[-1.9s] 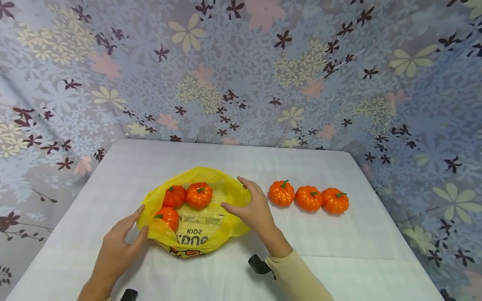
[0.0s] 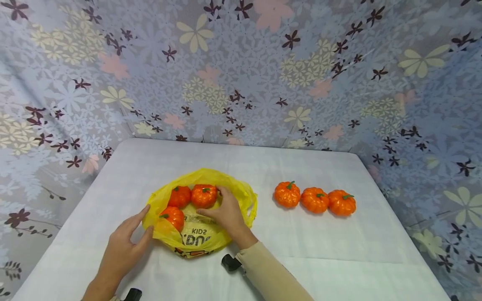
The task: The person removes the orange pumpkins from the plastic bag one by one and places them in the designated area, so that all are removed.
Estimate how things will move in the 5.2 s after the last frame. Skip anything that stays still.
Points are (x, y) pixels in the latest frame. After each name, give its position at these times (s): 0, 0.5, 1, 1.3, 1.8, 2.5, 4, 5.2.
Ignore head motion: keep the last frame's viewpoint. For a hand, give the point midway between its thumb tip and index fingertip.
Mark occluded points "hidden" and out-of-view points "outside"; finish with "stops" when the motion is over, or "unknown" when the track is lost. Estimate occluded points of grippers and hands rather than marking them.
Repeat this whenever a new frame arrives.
small orange pumpkin: (204, 196) (204, 196) (205, 196) (209, 194) (227, 191) (256, 196) (318, 226) (345, 235)
right hand: (214, 197) (214, 196) (214, 197) (218, 194) (236, 191) (264, 196) (327, 225) (356, 235)

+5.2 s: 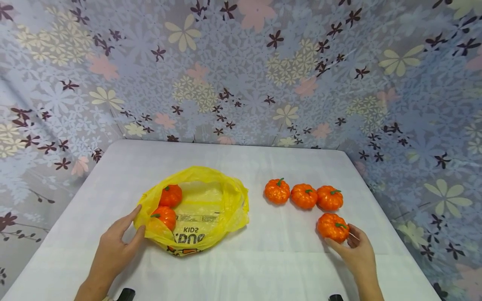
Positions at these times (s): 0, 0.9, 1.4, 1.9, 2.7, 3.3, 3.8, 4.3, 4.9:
right hand: (343, 228) (337, 213) (301, 204) (270, 201) (225, 200) (198, 204) (186, 208) (175, 213) (173, 216)

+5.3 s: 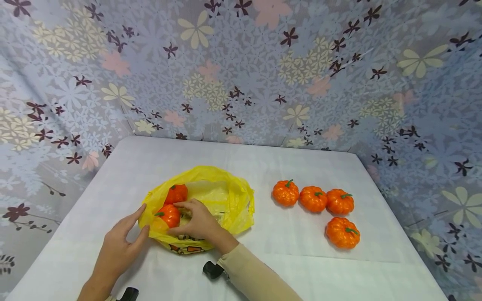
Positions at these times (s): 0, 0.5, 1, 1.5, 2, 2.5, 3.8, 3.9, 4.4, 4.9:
small orange pumpkin: (167, 217) (168, 217) (175, 216) (189, 207) (209, 199) (237, 197) (309, 228) (312, 229) stops
right hand: (177, 218) (179, 217) (187, 215) (201, 205) (221, 196) (249, 196) (317, 229) (318, 230) (323, 234) (319, 224)

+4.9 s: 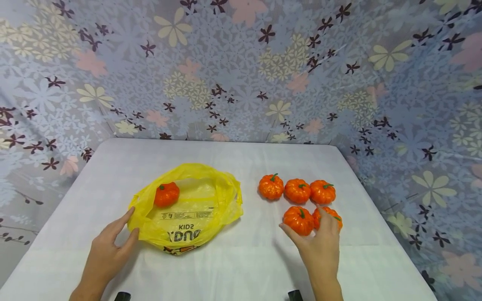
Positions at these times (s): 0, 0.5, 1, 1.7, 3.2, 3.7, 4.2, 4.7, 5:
right hand: (302, 214) (282, 202) (253, 193) (217, 194) (176, 192) (175, 192) (175, 192) (178, 197) (182, 197)

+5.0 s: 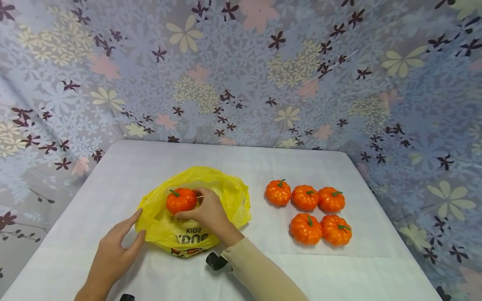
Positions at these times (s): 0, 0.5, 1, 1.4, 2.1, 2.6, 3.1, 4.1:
small orange pumpkin: (182, 201) (193, 198) (213, 189) (241, 190) (268, 213) (270, 224) (274, 227) (274, 227)
right hand: (189, 202) (203, 198) (223, 190) (250, 194) (276, 218) (279, 229) (282, 234) (284, 215)

